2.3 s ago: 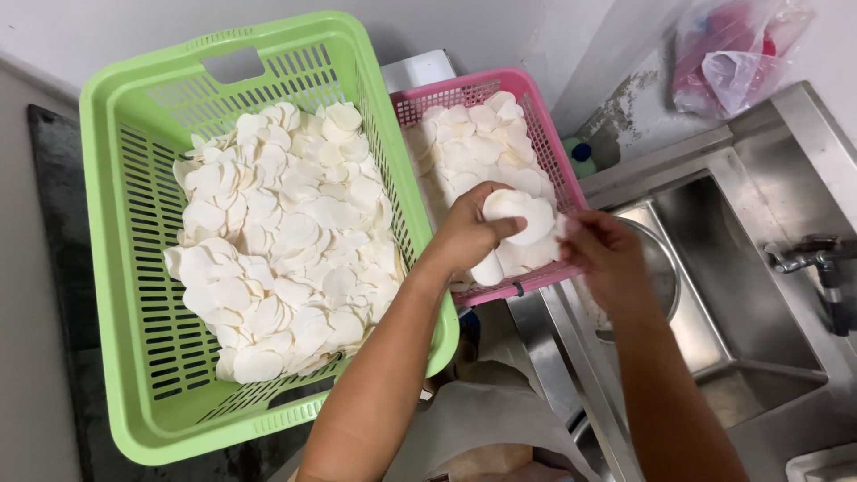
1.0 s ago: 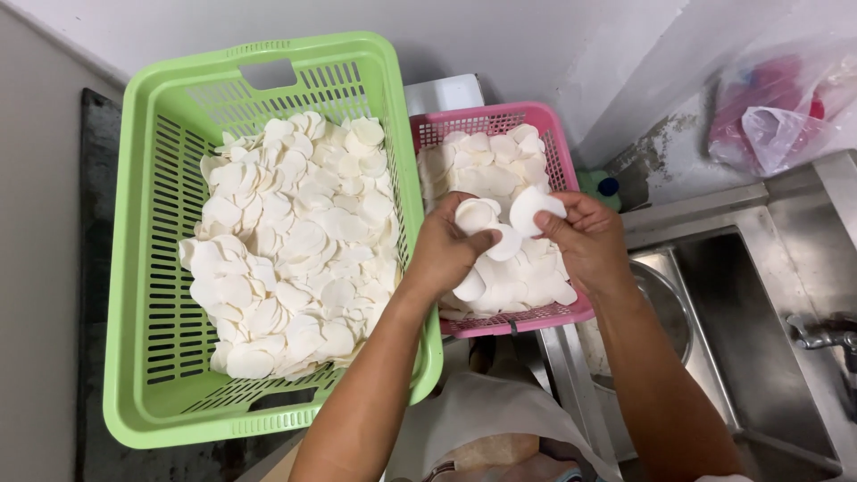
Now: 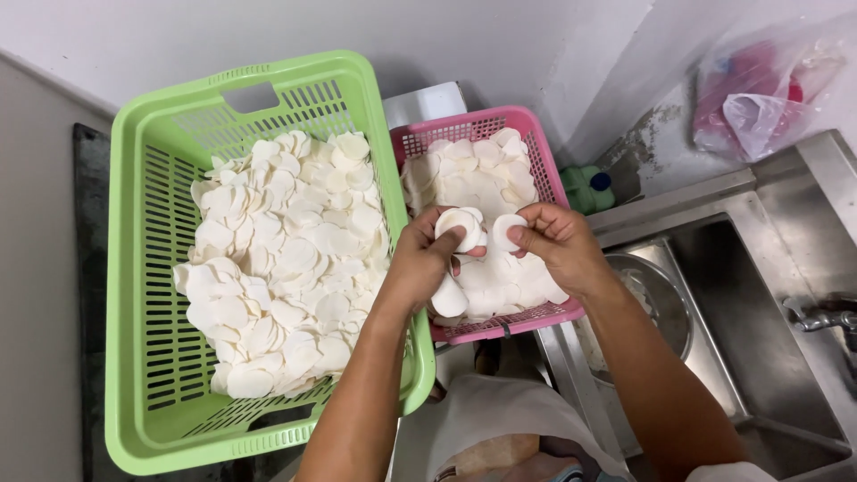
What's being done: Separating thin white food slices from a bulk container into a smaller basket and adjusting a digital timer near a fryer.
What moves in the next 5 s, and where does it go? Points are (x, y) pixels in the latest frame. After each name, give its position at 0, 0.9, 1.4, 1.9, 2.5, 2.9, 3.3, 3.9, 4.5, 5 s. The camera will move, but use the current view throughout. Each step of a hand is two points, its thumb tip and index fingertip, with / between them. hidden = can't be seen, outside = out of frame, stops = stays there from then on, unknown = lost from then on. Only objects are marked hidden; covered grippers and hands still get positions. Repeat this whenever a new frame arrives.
bunch of thin white slices: (458, 230) (486, 244) (483, 240) (478, 233) (513, 233) (495, 245) (498, 240) (502, 267) (563, 284) (525, 263)
left hand: (465, 228)/(471, 219) (501, 253)/(489, 239) (495, 252)/(496, 228) (489, 235)/(489, 220) (514, 226)/(514, 235) (506, 255)/(507, 234) (514, 253)/(511, 230) (519, 217)/(522, 238) (571, 276)/(585, 259) (540, 240)/(543, 206)
right hand: (507, 231)/(507, 223) (506, 239)/(502, 217) (511, 222)/(513, 215) (538, 223)/(539, 222) (524, 247)/(529, 210) (534, 231)/(535, 217) (538, 230)/(539, 222) (569, 262)/(568, 250) (624, 258)/(585, 272) (626, 283)/(630, 270)

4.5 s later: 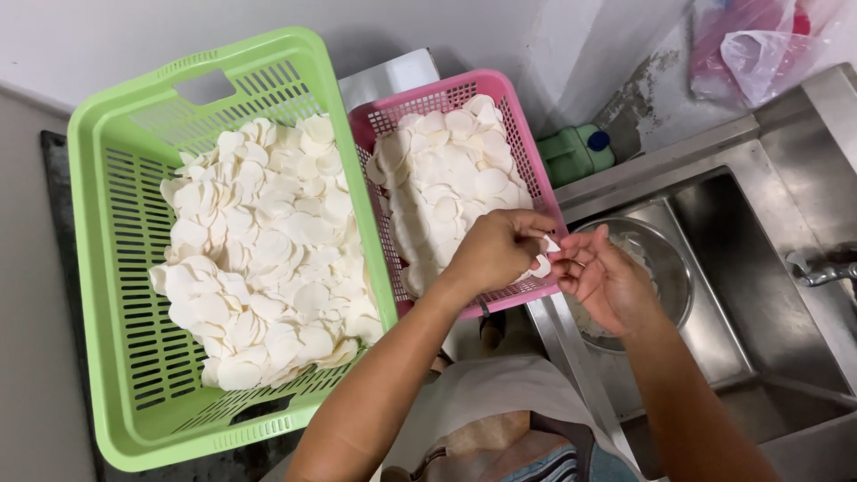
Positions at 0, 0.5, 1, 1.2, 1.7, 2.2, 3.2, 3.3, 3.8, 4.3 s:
bunch of thin white slices: (538, 257) (497, 239) (487, 223) (466, 222) hidden hidden hidden hidden hidden hidden
bunch of thin white slices: hidden hidden hidden hidden hidden hidden (207, 286) (206, 273) (302, 263) (379, 212)
left hand: (546, 249)/(561, 229) (509, 214)/(512, 177) (486, 237)/(483, 202) (467, 224)/(461, 210) (386, 215)/(367, 174) (231, 281)/(229, 247) (201, 308)/(213, 270) (210, 297)/(214, 258) (300, 275)/(298, 241) (382, 219)/(369, 189)
right hand: (603, 225)/(564, 242) (609, 250)/(614, 236) (513, 221)/(510, 209) (484, 219)/(484, 202) (455, 171)/(457, 148) (381, 270)/(370, 246) (360, 282)/(351, 262) (338, 284)/(329, 259) (343, 222)/(339, 214) (411, 223)/(445, 161)

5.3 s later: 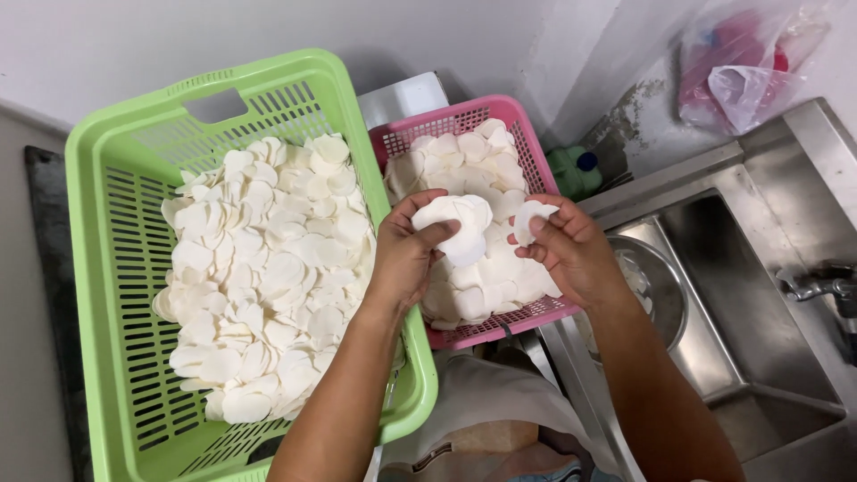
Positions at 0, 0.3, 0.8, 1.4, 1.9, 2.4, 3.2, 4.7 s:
bunch of thin white slices: (455, 225) (451, 226) (442, 212) (441, 223) (425, 218) (462, 220) (455, 234) (455, 201)
single round white slice: (532, 220) (603, 238) (694, 307) hidden hidden hidden hidden hidden
left hand: (458, 224)/(444, 194) (454, 225)/(441, 196) (441, 213)/(426, 185) (451, 207)/(431, 192) (424, 219)/(409, 194) (462, 216)/(445, 196) (466, 226)/(450, 201) (453, 191)/(449, 196)
right hand: (534, 225)/(529, 201) (597, 246)/(606, 228) (690, 304)/(690, 304) (460, 217)/(460, 188) (541, 188)/(540, 186) (608, 240)/(612, 235) (481, 179)/(481, 172) (481, 192)/(492, 203)

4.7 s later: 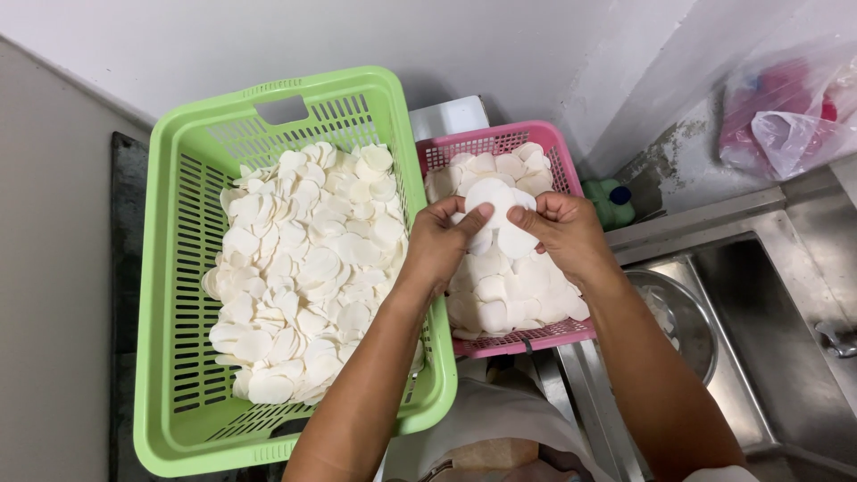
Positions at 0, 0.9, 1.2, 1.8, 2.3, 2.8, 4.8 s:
bunch of thin white slices: (493, 214) (466, 218) (486, 219) (488, 240) (508, 255) (492, 258) hidden
left hand: (493, 204)/(488, 208) (470, 208)/(474, 189) (500, 219)/(491, 200) (501, 241)/(504, 225) (505, 251)/(507, 241) (501, 276)/(509, 268) outside
right hand: (518, 209)/(527, 221) (543, 177)/(541, 167) (511, 218)/(511, 202) (532, 210)/(528, 214) (546, 252)/(542, 256) (577, 250)/(570, 246) unknown

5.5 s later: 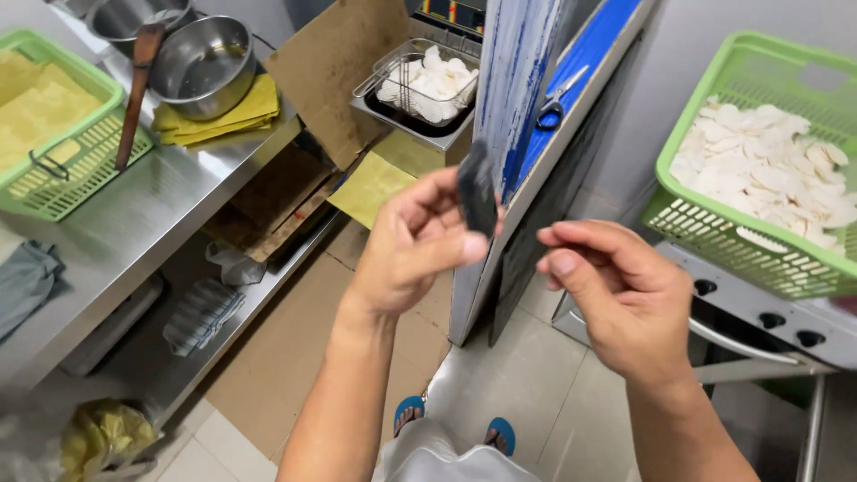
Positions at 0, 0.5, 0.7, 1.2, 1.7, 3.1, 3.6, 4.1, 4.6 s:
black digital timer: (478, 191) (384, 257) (380, 259) (404, 235) (494, 101) stops
left hand: (484, 245)/(486, 183) (368, 303)/(413, 242) (370, 303)/(403, 248) (389, 284)/(417, 222) (517, 130)/(465, 92) (478, 131)/(463, 95) (479, 112)/(477, 95) (482, 110)/(481, 92) (487, 114)/(484, 95)
right hand: (555, 259)/(557, 238) (422, 273)/(418, 258) (415, 271)/(414, 256) (430, 248)/(430, 238) (485, 279)/(486, 270) unknown

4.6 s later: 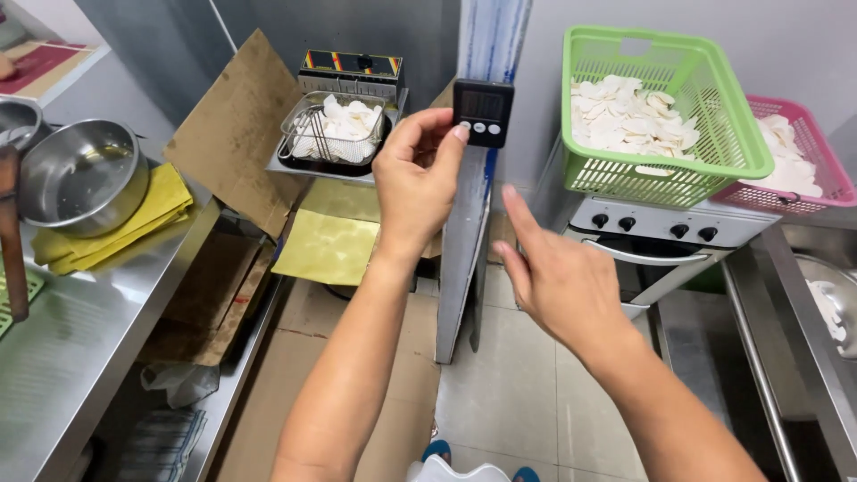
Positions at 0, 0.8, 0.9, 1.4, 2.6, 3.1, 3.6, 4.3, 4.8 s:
left hand: (460, 131)/(452, 116) (463, 134)/(459, 124) (464, 134)/(460, 124) (461, 132)/(459, 124) (465, 134)/(463, 127) (467, 134)/(464, 126) (559, 309)/(560, 298) (659, 279)/(655, 266) (636, 143)/(628, 133)
right hand: (506, 248)/(506, 194) (488, 204)/(489, 137) (487, 203)/(489, 136) (477, 260)/(480, 207) unknown

